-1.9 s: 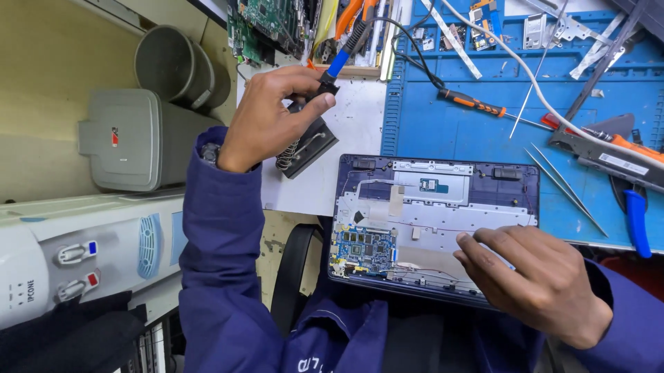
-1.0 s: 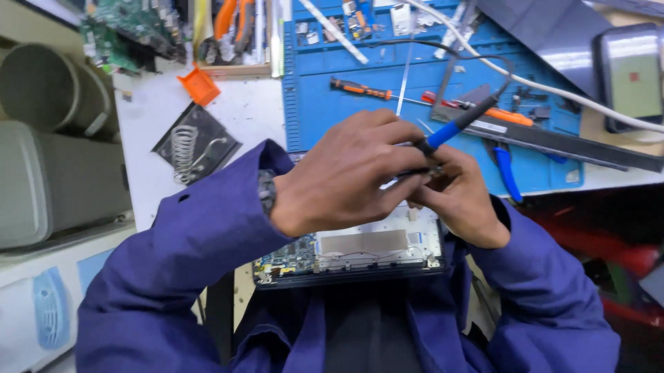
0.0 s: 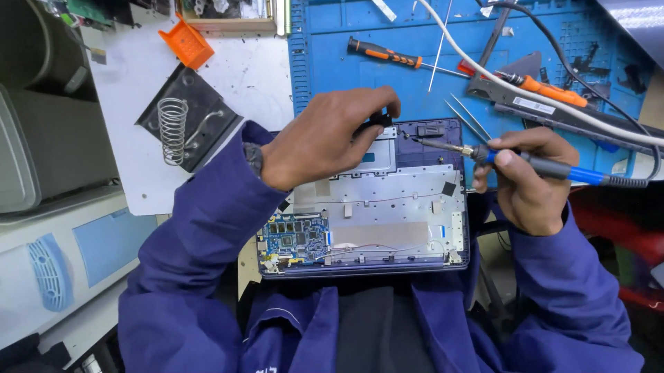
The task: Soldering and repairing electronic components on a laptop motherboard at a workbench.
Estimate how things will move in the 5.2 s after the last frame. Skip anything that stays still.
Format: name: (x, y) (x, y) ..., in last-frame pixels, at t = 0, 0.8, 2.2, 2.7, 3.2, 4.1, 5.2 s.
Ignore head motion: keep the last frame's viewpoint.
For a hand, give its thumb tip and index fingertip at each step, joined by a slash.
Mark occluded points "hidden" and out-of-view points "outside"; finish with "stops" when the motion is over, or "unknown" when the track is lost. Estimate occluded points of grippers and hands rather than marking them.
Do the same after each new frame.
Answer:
blue and black soldering iron: (534, 164) (506, 161) (308, 192) (308, 193) (304, 196) stops
small black plastic component: (378, 121) (368, 81) hidden hidden hidden hidden hidden
left hand: (381, 129)/(393, 119) (367, 99)/(384, 107) (326, 200)/(324, 194) (325, 201)/(323, 197) (319, 200)/(316, 199) stops
right hand: (498, 155)/(497, 150) (464, 156)/(475, 141) outside unknown

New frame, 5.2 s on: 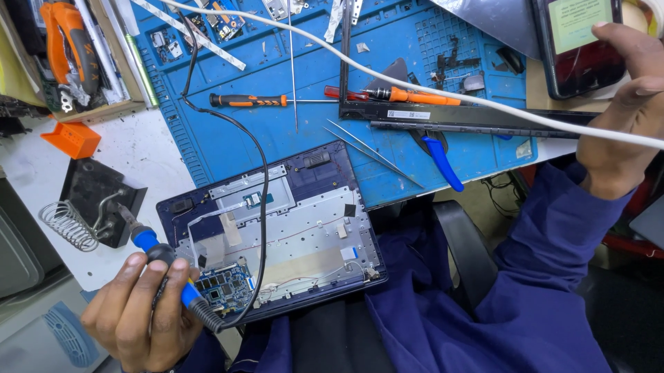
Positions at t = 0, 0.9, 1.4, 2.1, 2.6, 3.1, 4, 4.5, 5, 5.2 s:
right hand: (648, 96)/(599, 31) (645, 95)/(610, 26) (645, 98)/(599, 34) (644, 82)/outside (631, 50)/outside (629, 72)/(572, 12) (646, 117)/(615, 63) (661, 126)/(624, 66) (645, 122)/(612, 64) (643, 122)/(610, 64)

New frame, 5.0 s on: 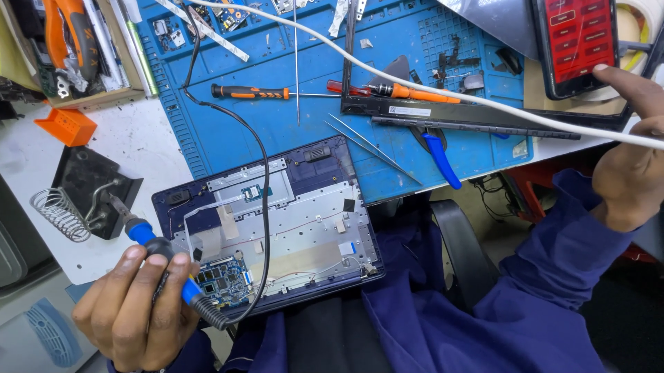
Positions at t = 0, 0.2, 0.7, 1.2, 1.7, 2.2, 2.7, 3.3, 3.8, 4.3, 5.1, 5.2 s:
right hand: (638, 126)/(606, 72) (637, 126)/(605, 71) (632, 131)/(606, 71) (624, 128)/(613, 67) (638, 126)/(623, 62) (631, 59)/outside (614, 52)/outside (603, 49)/outside (611, 42)/outside (611, 28)/outside (618, 36)/outside (618, 38)/outside

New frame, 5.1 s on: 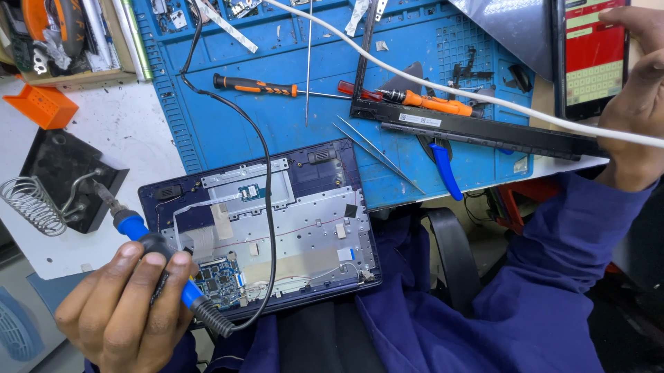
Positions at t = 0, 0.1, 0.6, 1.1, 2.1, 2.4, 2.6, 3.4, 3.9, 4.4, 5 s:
blue and black soldering iron: (160, 256) (159, 255) (159, 257) (158, 255) (157, 258) (157, 258) (156, 258) (156, 258) (155, 259) (159, 257) (264, 290)
left hand: (184, 257)/(187, 259) (187, 260)/(186, 259) (189, 261)/(185, 262) (185, 260)/(185, 259) (185, 257)/(183, 261) (187, 259)/(184, 262) (188, 260)/(183, 263) (185, 259)/(181, 263) (185, 261)/(180, 263) (191, 256)/(187, 264) (293, 307)/(303, 311)

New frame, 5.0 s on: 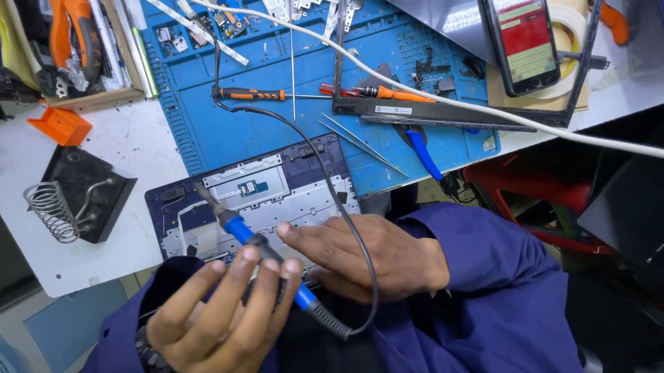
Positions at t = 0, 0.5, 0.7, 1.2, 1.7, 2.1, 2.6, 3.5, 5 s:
blue and black soldering iron: (265, 254) (264, 263) (272, 256) (371, 155) (376, 168) (374, 184) (360, 195) (351, 203) (340, 212)
small black plastic component: hidden hidden hidden hidden hidden hidden (246, 131) (252, 146) (253, 147)
left hand: (291, 268)/(299, 269) (304, 283)/(292, 285) (298, 299)/(291, 280) (174, 199)/(186, 199) (184, 180)/(196, 164) (199, 170)/(209, 147) (254, 138)/(260, 124) (263, 158)/(268, 137) (266, 154)/(270, 138)
right hand: (310, 283)/(289, 236) (291, 284)/(264, 259) (279, 275)/(267, 244) (363, 159)/(379, 143) (348, 185)/(367, 166) (341, 184)/(369, 174) (337, 189)/(342, 178) (330, 200)/(327, 181) (319, 210)/(316, 186)

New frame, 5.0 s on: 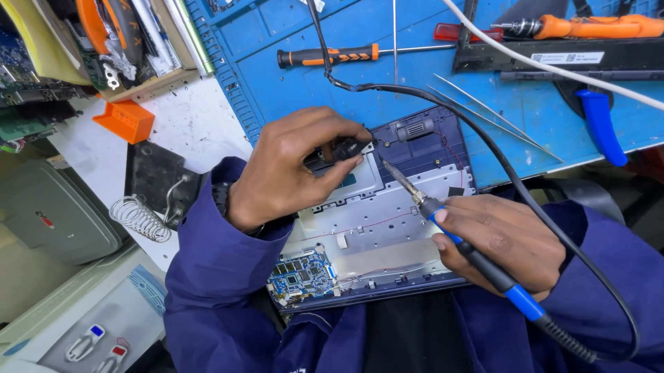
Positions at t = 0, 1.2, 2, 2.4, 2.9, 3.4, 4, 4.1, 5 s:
blue and black soldering iron: (475, 257) (456, 245) (456, 245) (457, 243) (459, 241) (461, 236) (474, 244) (474, 245) (427, 361)
left hand: (361, 157)/(367, 137) (367, 172)/(371, 143) (368, 172)/(370, 142) (366, 170)/(370, 142) (368, 170)/(370, 142) (368, 170)/(372, 141) (362, 171)/(371, 146) (358, 169)/(366, 142) outside
right hand: (440, 244)/(439, 216) (423, 225)/(420, 201) (423, 221)/(423, 198) (426, 223)/(423, 199) (427, 223)/(427, 198) (428, 220)/(428, 197) (435, 230)/(438, 206) (437, 234)/(440, 209) (409, 303)/(420, 313)

